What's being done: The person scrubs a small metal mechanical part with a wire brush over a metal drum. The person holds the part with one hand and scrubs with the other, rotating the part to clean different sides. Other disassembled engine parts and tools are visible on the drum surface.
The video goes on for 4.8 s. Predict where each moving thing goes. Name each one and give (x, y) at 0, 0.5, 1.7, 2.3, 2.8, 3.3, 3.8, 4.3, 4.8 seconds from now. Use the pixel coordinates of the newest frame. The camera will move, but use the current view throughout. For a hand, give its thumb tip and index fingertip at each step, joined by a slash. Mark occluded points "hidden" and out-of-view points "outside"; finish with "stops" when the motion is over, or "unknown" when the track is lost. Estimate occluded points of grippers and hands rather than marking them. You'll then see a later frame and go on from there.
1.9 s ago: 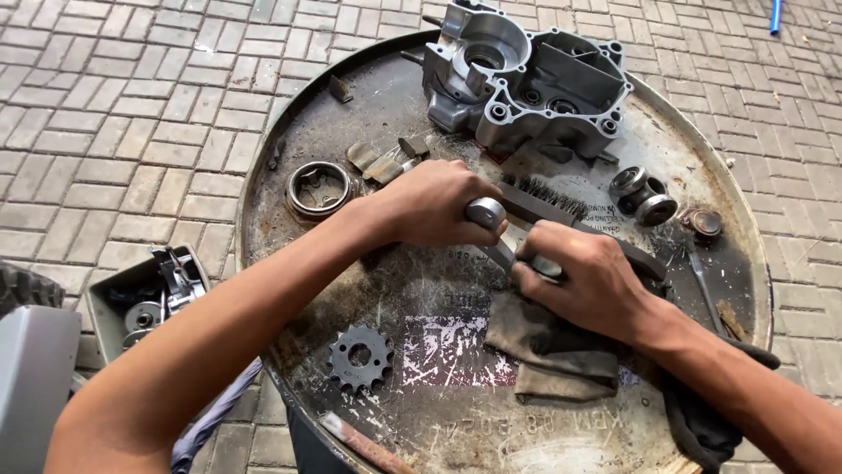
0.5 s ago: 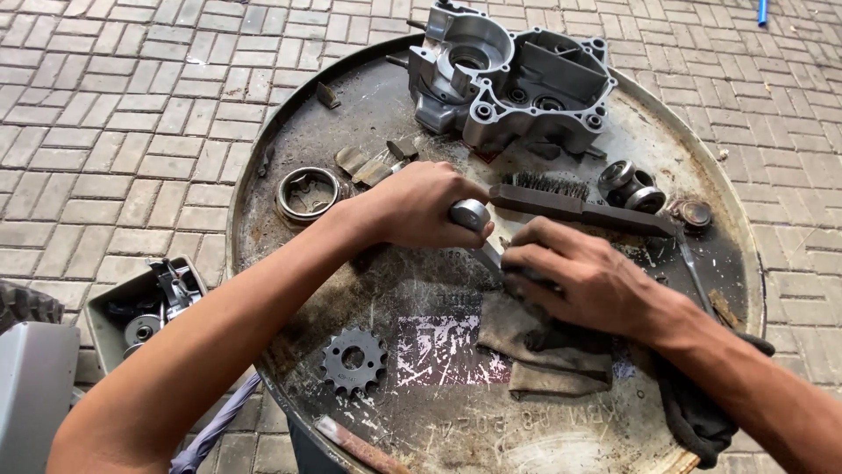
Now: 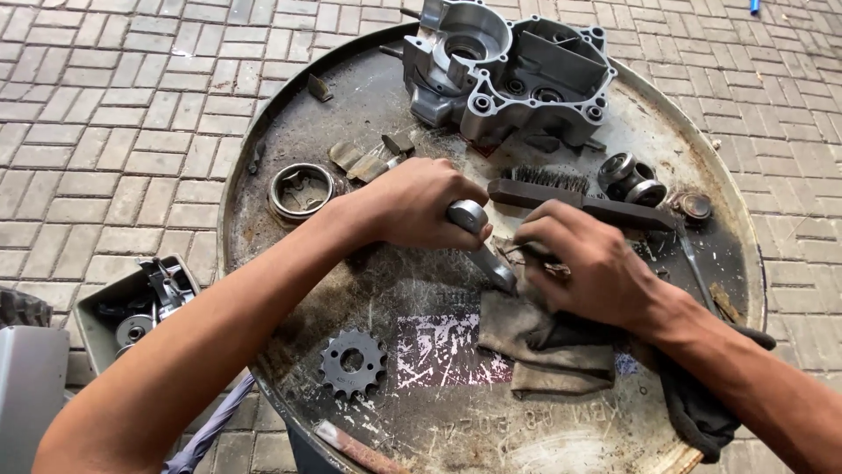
folded piece of gray sandpaper: (541, 257) (519, 277) (520, 277) (515, 287) (510, 285) (512, 288) (529, 273) (535, 276) (526, 277)
right hand: (523, 268)/(516, 241) (506, 300)/(489, 283) (516, 284)/(500, 255) (507, 297)/(490, 271) (501, 296)/(482, 273) (505, 292)/(489, 276) (521, 273)/(501, 258) (515, 276)/(505, 273) (528, 272)/(500, 261)

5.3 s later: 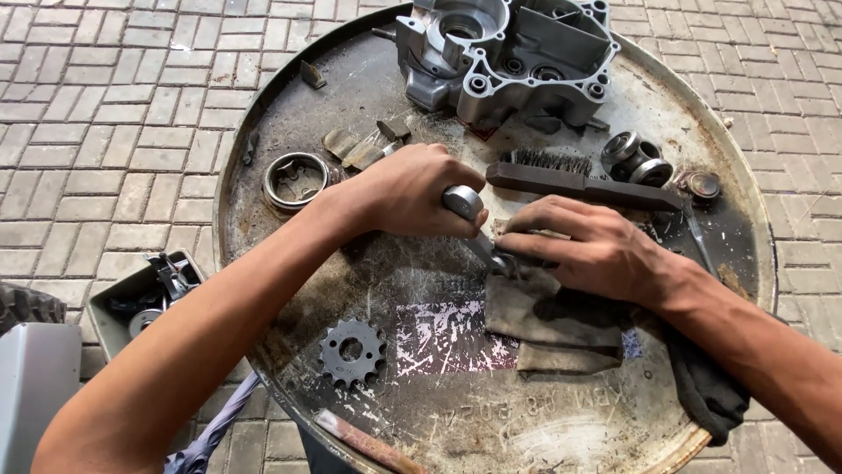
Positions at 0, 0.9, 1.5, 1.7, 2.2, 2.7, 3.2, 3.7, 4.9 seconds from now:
folded piece of gray sandpaper: (522, 258) (531, 259) (510, 282) (520, 273) (523, 264) (523, 261) (527, 259) (519, 266) (513, 269)
right hand: (522, 263)/(499, 245) (524, 266)/(499, 254) (508, 299)/(488, 282) (512, 283)/(500, 268) (514, 272)/(501, 257) (517, 262)/(508, 247) (512, 265)/(502, 248) (509, 272)/(498, 252) (501, 275)/(485, 258)

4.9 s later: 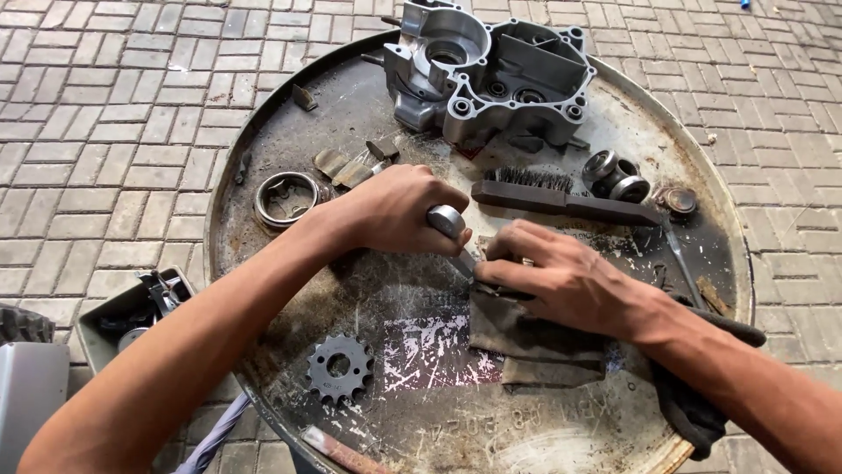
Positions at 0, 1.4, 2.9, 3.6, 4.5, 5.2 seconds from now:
folded piece of gray sandpaper: (500, 284) (516, 277) (523, 246) (496, 242) (497, 248) (501, 248)
left hand: (467, 248)/(458, 232) (470, 242)/(463, 230) (470, 247)/(457, 234) (475, 211)/(447, 236) stops
right hand: (489, 290)/(472, 274) (504, 286)/(495, 267) (498, 263)/(482, 248) (472, 252)/(467, 236) (472, 260)/(478, 253) (480, 257)/(480, 252)

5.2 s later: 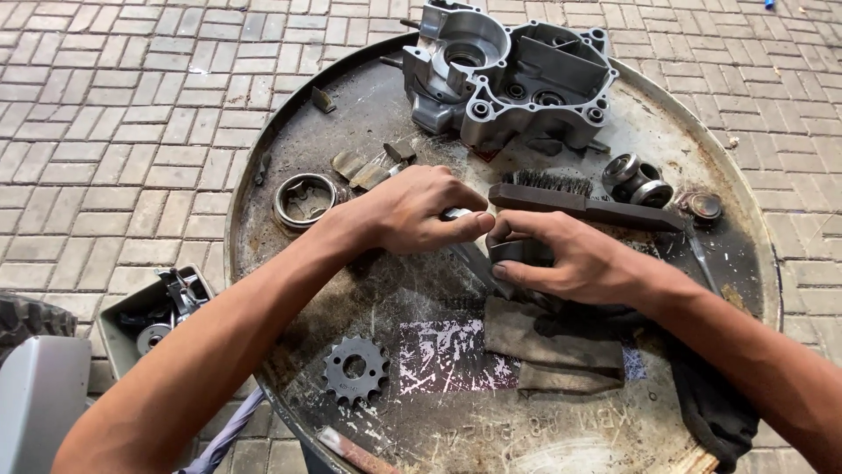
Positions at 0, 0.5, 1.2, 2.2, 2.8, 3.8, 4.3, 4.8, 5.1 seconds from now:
metal connecting rod on crankshaft: (463, 242) (463, 244) (468, 244) (442, 213) stops
folded piece of gray sandpaper: (518, 252) (518, 252) (523, 241) (511, 249) (500, 243) (497, 234) (494, 237) (500, 233) (496, 246)
left hand: (497, 219)/(462, 240) (498, 224)/(465, 241) (497, 217)/(459, 240) (463, 179)/(449, 199) (465, 177)/(464, 184) (468, 179)/(457, 194) (469, 178)/(458, 193) (469, 175)/(447, 200) (469, 176)/(448, 202)
right hand: (496, 260)/(496, 256) (495, 266)/(495, 261) (503, 250)/(491, 244) (501, 267)/(490, 240) (483, 255)/(483, 238) (480, 246)/(482, 225) (480, 250)/(485, 228) (479, 247)/(484, 221) (479, 261)/(486, 237)

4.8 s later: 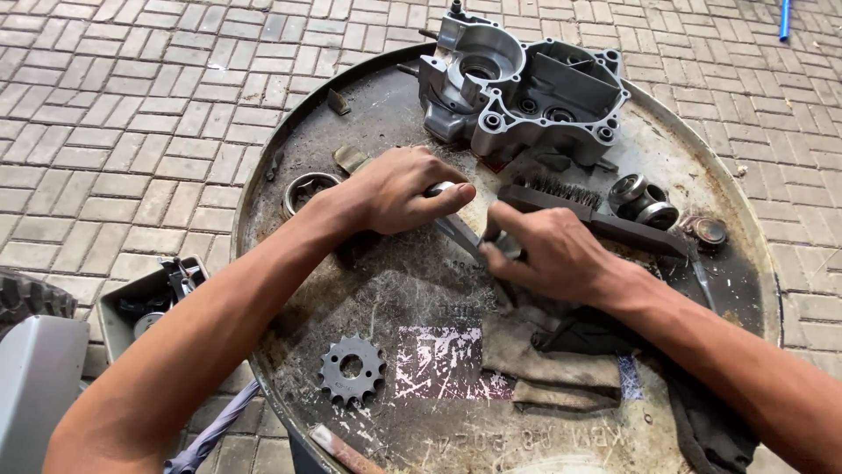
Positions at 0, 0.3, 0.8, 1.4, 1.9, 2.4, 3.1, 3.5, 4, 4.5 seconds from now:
folded piece of gray sandpaper: (504, 245) (498, 258) (496, 259) (527, 210) (501, 263) (491, 279) (494, 271) (502, 250) stops
right hand: (481, 257)/(488, 232) (481, 271)/(489, 248) (477, 274)/(482, 251) (507, 233)/(504, 195) (492, 281)/(484, 257) (479, 289)/(475, 263) (477, 281)/(492, 269) (482, 254)/(496, 246) (481, 254)/(493, 243) (474, 254)/(487, 243)

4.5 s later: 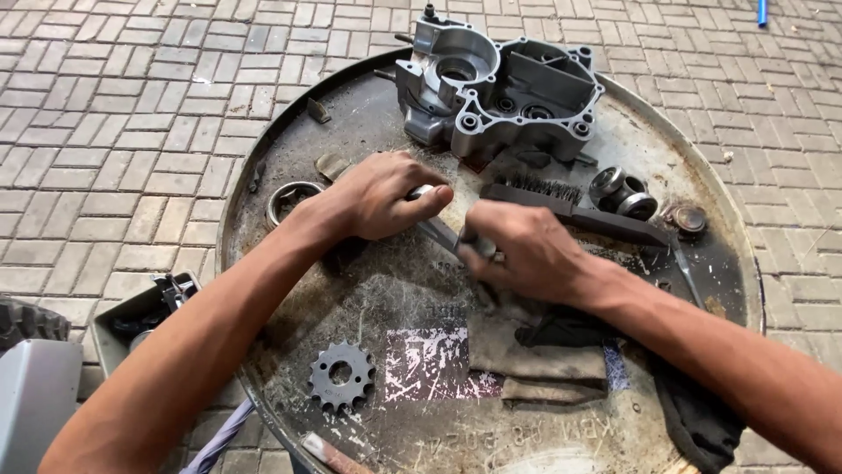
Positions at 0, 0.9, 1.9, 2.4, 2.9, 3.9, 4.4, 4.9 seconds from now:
folded piece of gray sandpaper: (482, 246) (481, 239) (462, 265) (485, 231) (484, 259) (490, 254) (484, 263) (476, 274)
left hand: (454, 188)/(437, 210) (454, 188)/(440, 210) (450, 198)/(423, 218) (453, 209)/(429, 226) (449, 212)/(427, 231) (452, 209)/(449, 220) (450, 210)/(434, 224) (450, 211)/(425, 221)
right hand: (460, 252)/(472, 240) (460, 241)/(469, 231) (453, 275)/(456, 255) (472, 242)/(465, 226) (471, 275)/(472, 256) (466, 263)/(472, 240) (467, 273)/(467, 246) (460, 287)/(463, 263)

